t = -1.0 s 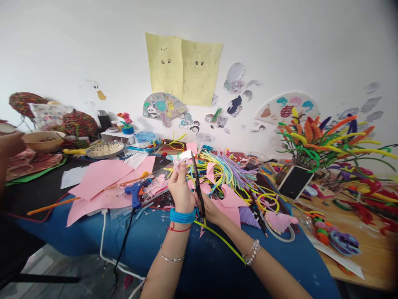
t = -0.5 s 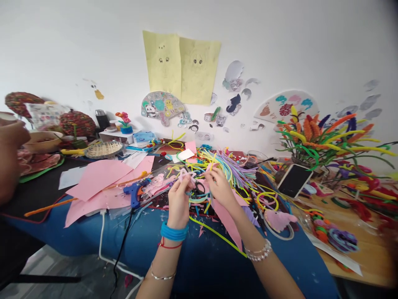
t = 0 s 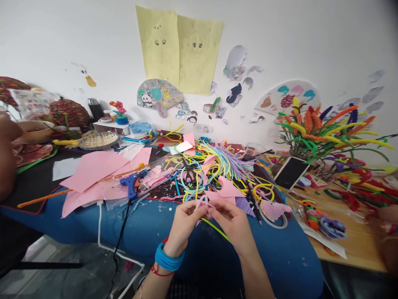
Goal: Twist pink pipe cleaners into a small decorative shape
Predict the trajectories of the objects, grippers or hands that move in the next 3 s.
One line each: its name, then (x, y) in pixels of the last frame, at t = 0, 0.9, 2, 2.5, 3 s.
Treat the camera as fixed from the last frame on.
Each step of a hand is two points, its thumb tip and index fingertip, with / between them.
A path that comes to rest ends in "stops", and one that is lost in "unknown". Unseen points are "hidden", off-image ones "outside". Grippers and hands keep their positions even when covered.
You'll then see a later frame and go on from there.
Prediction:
pink pipe cleaner star: (202, 204) (213, 223) (215, 265) (211, 251) (212, 253)
left hand: (207, 206)/(210, 207) (210, 225)/(211, 223) (213, 253)/(209, 253) (206, 238)/(203, 243) (207, 241)/(205, 249)
right hand: (210, 209)/(209, 205) (221, 227)/(217, 229) (212, 252)/(213, 254) (215, 242)/(214, 248) (214, 246)/(213, 242)

